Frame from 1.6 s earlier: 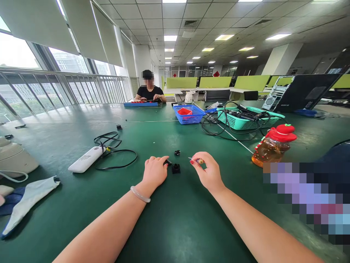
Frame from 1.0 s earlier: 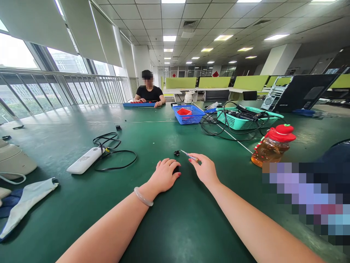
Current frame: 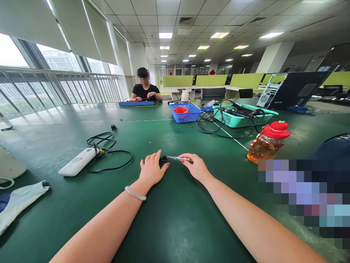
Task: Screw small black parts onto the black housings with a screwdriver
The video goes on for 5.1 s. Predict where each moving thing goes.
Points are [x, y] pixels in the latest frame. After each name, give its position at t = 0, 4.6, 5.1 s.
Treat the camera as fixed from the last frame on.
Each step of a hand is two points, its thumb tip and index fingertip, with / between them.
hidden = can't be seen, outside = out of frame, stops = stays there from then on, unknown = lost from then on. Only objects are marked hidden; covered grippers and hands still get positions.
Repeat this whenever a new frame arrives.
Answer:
small silver screwdriver: [179, 159] [193, 170] [194, 170]
right hand: [183, 159]/[179, 158] [187, 166]/[191, 175] [187, 167]/[191, 175]

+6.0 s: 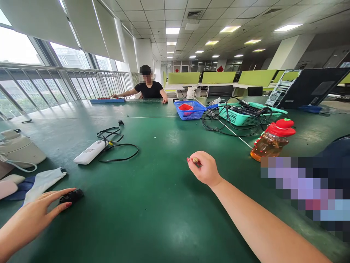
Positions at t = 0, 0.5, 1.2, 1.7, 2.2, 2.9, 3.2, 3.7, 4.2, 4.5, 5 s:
small silver screwdriver: [195, 161] [200, 160] [192, 166] [183, 174] [186, 174] [185, 171] [192, 164] [192, 158] [191, 163] [187, 167] [194, 158]
black plastic housing: [72, 197] [174, 160] stops
small black insert with metal contacts: hidden hidden hidden hidden hidden hidden [177, 154] [187, 155] stops
left hand: [70, 201]/[75, 188] [172, 162]/[176, 156] [176, 163]/[177, 155] [175, 163]/[178, 156] [175, 163]/[177, 156] [175, 163]/[177, 155] [176, 164]/[178, 153] [176, 165]/[178, 156] [176, 167]/[179, 156] [177, 167]/[179, 157] [177, 162]/[179, 155]
right hand: [189, 158]/[194, 166] [194, 153]/[200, 164] [186, 162]/[188, 168] [178, 173]/[181, 177] [179, 172]/[183, 176] [179, 170]/[182, 174] [186, 160]/[187, 167] [188, 152]/[187, 161] [186, 156]/[186, 168] [181, 163]/[182, 172] [191, 151]/[189, 161]

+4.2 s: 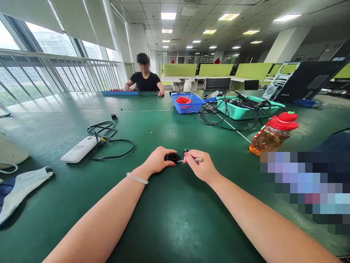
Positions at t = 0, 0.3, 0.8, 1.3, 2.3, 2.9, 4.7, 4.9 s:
small silver screwdriver: [191, 160] [187, 164] [194, 155] [204, 149] [212, 153] [210, 153] [214, 158] [214, 158]
black plastic housing: [174, 158] [173, 158] [174, 156] [174, 159] [187, 169] [129, 187] [86, 189] [86, 190]
left hand: [175, 164]/[177, 153] [176, 164]/[178, 153] [176, 159]/[178, 151] [166, 155]/[169, 153] [194, 172]/[193, 167] [134, 190]/[137, 185] [79, 177]/[89, 176] [87, 179]/[87, 182]
right hand: [186, 153]/[186, 165] [180, 160]/[182, 169] [191, 147]/[189, 157] [206, 139]/[201, 150] [212, 137]/[210, 154] [209, 139]/[207, 155] [215, 145]/[212, 159] [215, 145]/[212, 159]

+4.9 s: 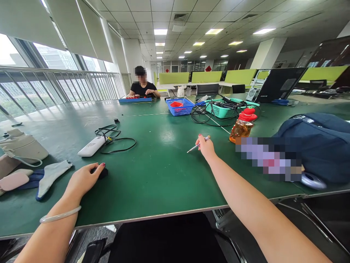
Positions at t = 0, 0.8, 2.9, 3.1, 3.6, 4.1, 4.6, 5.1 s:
small silver screwdriver: [199, 145] [198, 144] [197, 144] [197, 144] [194, 144] [185, 153] [183, 146] [181, 158]
black plastic housing: [102, 172] [103, 171] [97, 175] [99, 175] [137, 166] [169, 156] stops
left hand: [104, 163]/[102, 168] [111, 165]/[110, 166] [97, 176]/[102, 168] [99, 176]/[104, 168] [138, 169]/[141, 161] [171, 156]/[174, 151] [168, 151]/[167, 143] [168, 157]/[170, 151]
right hand: [199, 135]/[197, 145] [198, 135]/[197, 145] [196, 134]/[195, 145] [195, 134]/[194, 145] [190, 137]/[192, 148] [178, 151]/[182, 154] [178, 147]/[178, 146] [176, 156]/[176, 161]

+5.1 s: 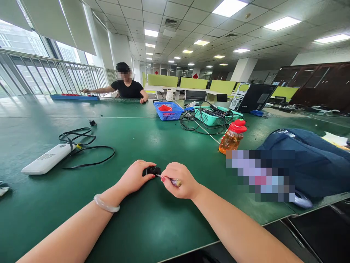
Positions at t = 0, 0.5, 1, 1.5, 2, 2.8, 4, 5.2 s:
small silver screwdriver: [170, 180] [163, 191] [165, 188] [163, 193] [164, 191] [164, 181] [168, 174] [179, 156]
small black insert with metal contacts: hidden hidden hidden hidden hidden [156, 164] [166, 160] [166, 160]
left hand: [154, 174]/[156, 166] [153, 174]/[156, 165] [153, 175]/[156, 166] [153, 174]/[156, 166] [153, 174]/[156, 166] [153, 174]/[155, 164] [155, 176]/[157, 165] [143, 167]/[149, 163]
right hand: [164, 178]/[164, 185] [155, 190]/[160, 192] [157, 189]/[162, 190] [154, 193]/[162, 193] [153, 192]/[161, 191] [155, 184]/[162, 185] [161, 171]/[164, 180] [175, 152]/[174, 159]

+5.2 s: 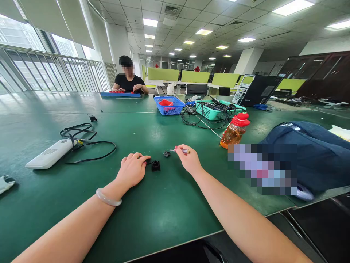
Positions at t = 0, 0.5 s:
flat black cover: [148, 161] [138, 163]
left hand: [144, 161]/[150, 158] [167, 170]/[166, 154]
right hand: [175, 146]/[175, 153] [183, 141]/[178, 153]

